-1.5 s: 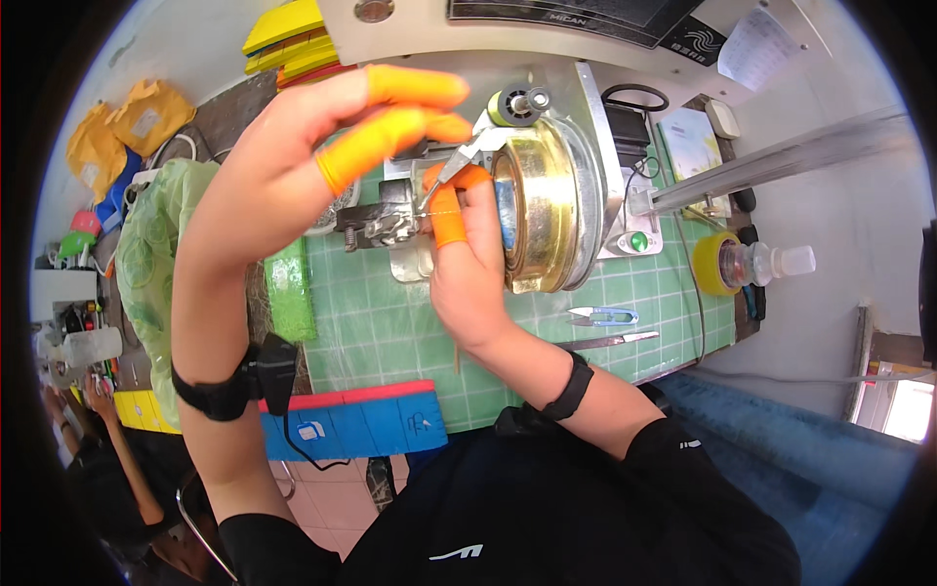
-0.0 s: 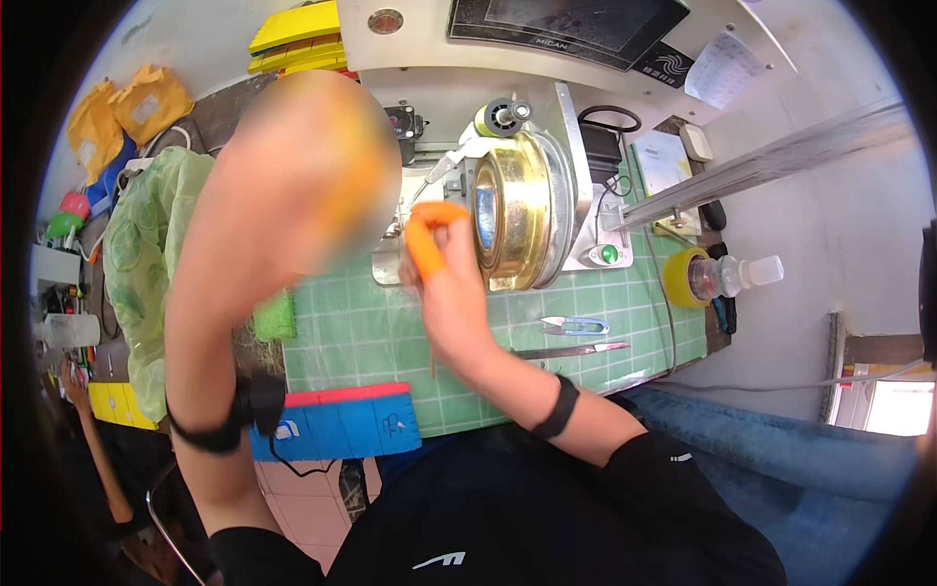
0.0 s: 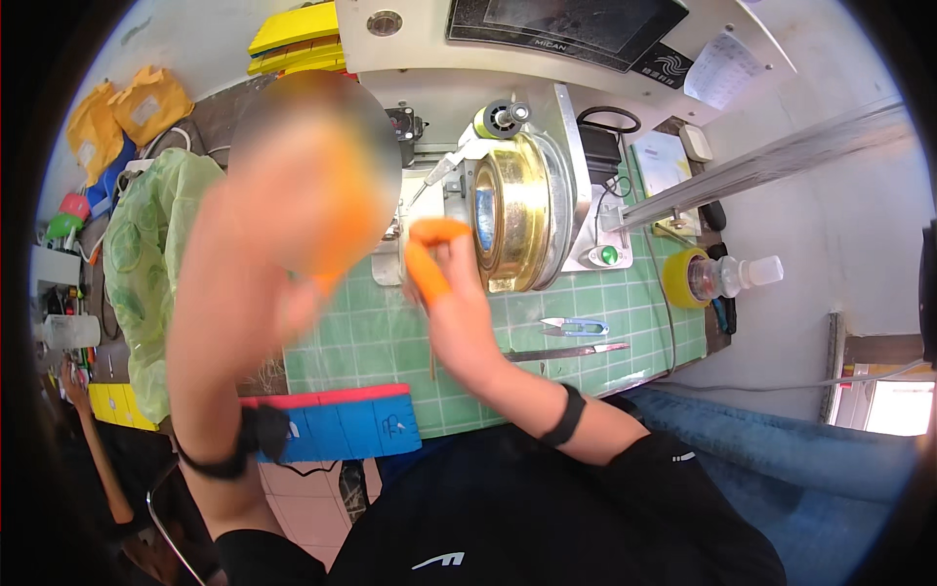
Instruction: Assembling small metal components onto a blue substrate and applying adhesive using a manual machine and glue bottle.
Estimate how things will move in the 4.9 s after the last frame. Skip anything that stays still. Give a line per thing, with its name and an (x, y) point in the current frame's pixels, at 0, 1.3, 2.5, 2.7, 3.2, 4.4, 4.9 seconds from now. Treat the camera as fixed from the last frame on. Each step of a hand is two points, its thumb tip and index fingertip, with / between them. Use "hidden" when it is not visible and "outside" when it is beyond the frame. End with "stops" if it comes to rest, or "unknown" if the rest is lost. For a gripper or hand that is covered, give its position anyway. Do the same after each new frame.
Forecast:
thin wooden stick: (433, 365) (462, 287) (435, 329) stops
left hand: (365, 234)/(371, 214) (417, 368)/(412, 362) (254, 303)/(257, 287) (299, 208)/(305, 192) (299, 211)/(309, 187) (242, 215)/(249, 188) (218, 219)/(224, 187)
right hand: (421, 248)/(421, 237) (516, 389)/(487, 346) (646, 277)/(634, 253) (665, 273)/(636, 269) (670, 265)/(639, 262) (700, 317)/(641, 312) (816, 482)/(777, 502)

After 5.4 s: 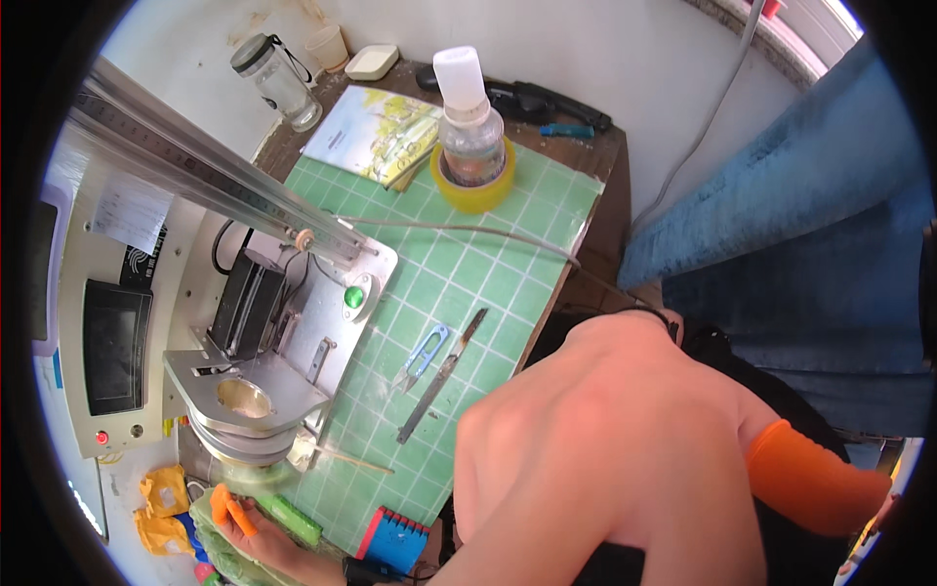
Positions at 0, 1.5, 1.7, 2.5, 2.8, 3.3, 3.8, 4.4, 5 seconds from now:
left hand: (233, 508)/(219, 493) (229, 494)/(229, 483) (229, 495)/(229, 485) (243, 480)/(233, 468) (248, 487)/(240, 480) unknown
right hand: (871, 333)/(733, 536) (722, 56)/(683, 19) (730, 58)/(684, 14) (773, 47)/outside (747, 40)/outside (748, 36)/outside (727, 30)/outside (738, 37)/(705, 6) (516, 171)/(472, 166)

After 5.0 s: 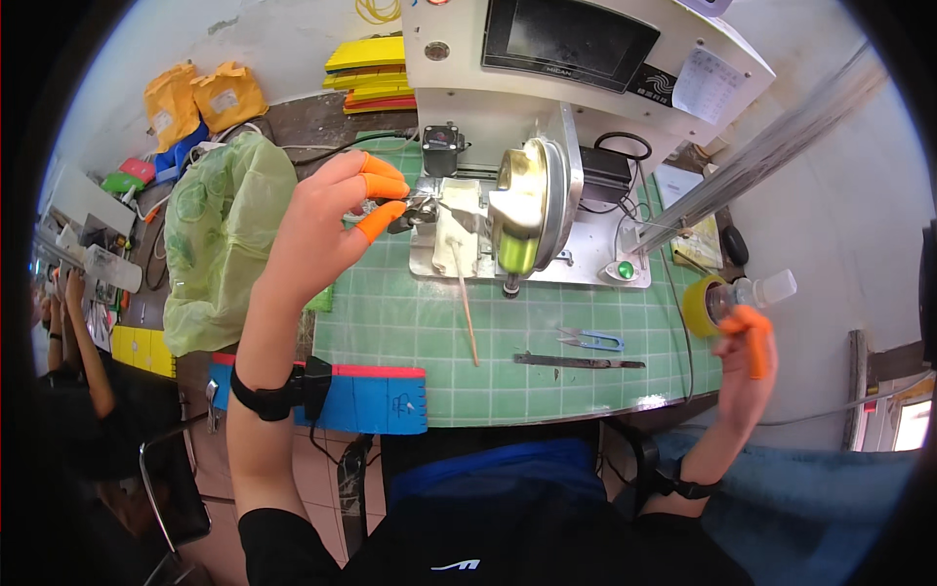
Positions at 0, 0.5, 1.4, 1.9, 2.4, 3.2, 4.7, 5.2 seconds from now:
blue thread snips: (591, 340) (595, 343) (441, 323) (458, 257) (455, 246) (542, 370) (585, 337) (579, 338)
left hand: (393, 209)/(403, 192) (431, 203)/(426, 195) (418, 201)/(417, 191) (420, 208)/(414, 198) (422, 208)/(416, 198) (412, 185)/(415, 178) (227, 291)/(222, 276) (378, 223)/(388, 169)
right hand: (754, 337)/(744, 312) (608, 351)/(606, 326) (434, 293)/(400, 311) (475, 244)/(425, 261) (476, 235)/(438, 244) (556, 350)/(525, 380) (590, 345)/(584, 323) (425, 327)/(413, 274)

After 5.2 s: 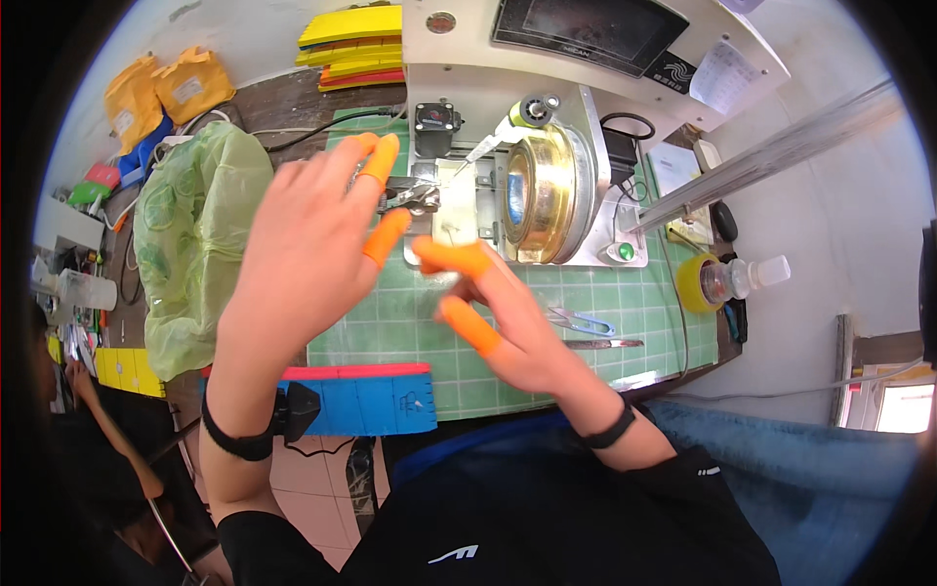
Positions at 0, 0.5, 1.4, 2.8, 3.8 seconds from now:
small white glue bottle: (767, 271) (767, 271) (767, 271) (766, 268) (611, 157)
small metal hook with line: hidden hidden (450, 189) (462, 217) (476, 228)
left hand: (373, 216)/(383, 154) (391, 199)/(412, 155) (427, 192)/(420, 174) (429, 221)/(423, 209) (451, 235)/(445, 219)
right hand: (434, 327)/(416, 271) (453, 187)/(454, 178) (455, 200)/(458, 182) (758, 276)/(778, 267) (617, 167)/(613, 114)

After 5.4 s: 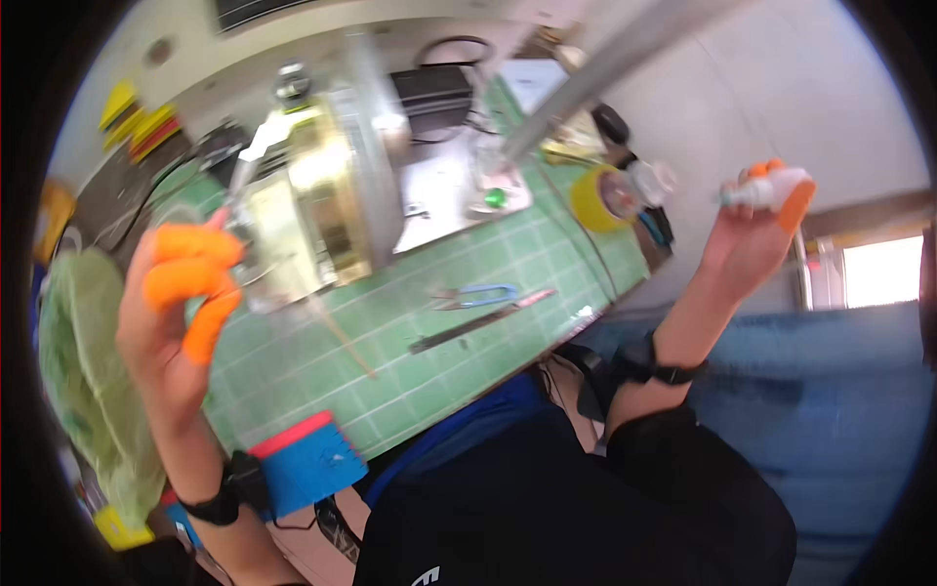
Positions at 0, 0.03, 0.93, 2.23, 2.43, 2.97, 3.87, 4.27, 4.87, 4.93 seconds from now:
small white glue bottle: (770, 189) (783, 192) (690, 172) stops
long dark metal blade tool: (482, 321) (482, 321) (482, 321) (452, 208) (386, 200) (356, 227) (776, 331) (485, 332) (505, 324) (505, 324)
small metal hook with line: (255, 278) (269, 260) (248, 268) (281, 263) (279, 262) (266, 266) (283, 263) (260, 268) hidden hidden
left hand: (247, 293)/(233, 280) (239, 298)/(224, 284) (234, 288)/(221, 272) (253, 288)/(233, 277) (251, 290)/(231, 279) (253, 285)/(231, 271) (259, 287)/(234, 279) (243, 290)/(223, 283) (285, 258)/(277, 246) (292, 259)/(285, 247)
right hand: (803, 192)/(762, 166) (809, 192)/(778, 169) (524, 328)/(516, 310) (455, 193)/(461, 117) (332, 231)/(325, 175) (303, 276)/(284, 232) (559, 277)/(627, 232) (516, 326)/(510, 312) (571, 136)/(601, 130) (578, 159)/(597, 154)

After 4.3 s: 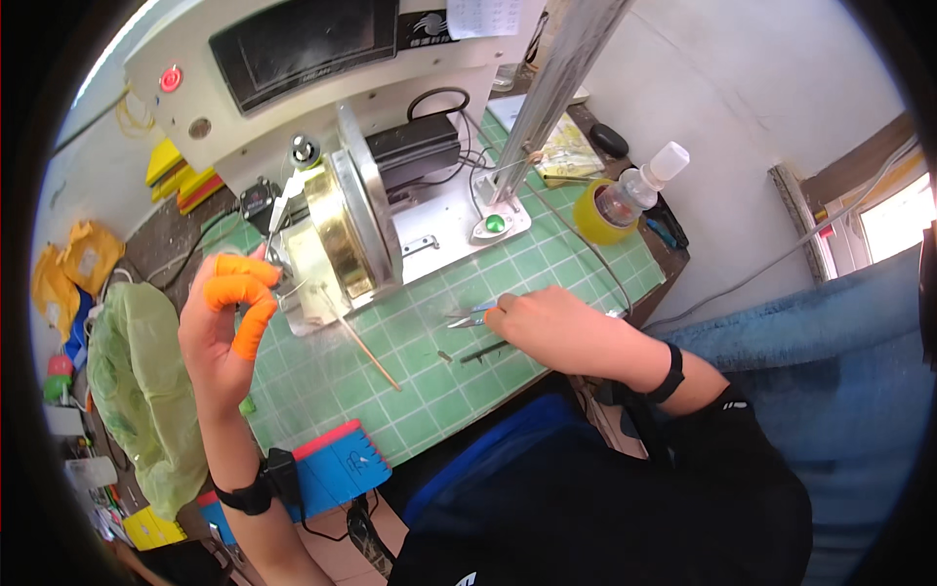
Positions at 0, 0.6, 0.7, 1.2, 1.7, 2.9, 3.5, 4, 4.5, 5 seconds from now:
long dark metal blade tool: (495, 347) (510, 336) stops
small metal hook with line: (290, 292) hidden hidden hidden hidden (400, 558) (415, 549) (395, 553) (391, 545) (354, 500)
left hand: (277, 309)/(262, 302) (306, 281)/(298, 269) (312, 282)/(304, 270) unknown
right hand: (525, 340)/(518, 328) (541, 159)/(563, 147) (555, 179)/(568, 169) (571, 256)/(583, 240) (518, 344)/(509, 332) (415, 548)/(397, 541) (414, 565)/(387, 538) (410, 550)/(389, 542) (430, 541)/(424, 531) (395, 473)/(351, 451)

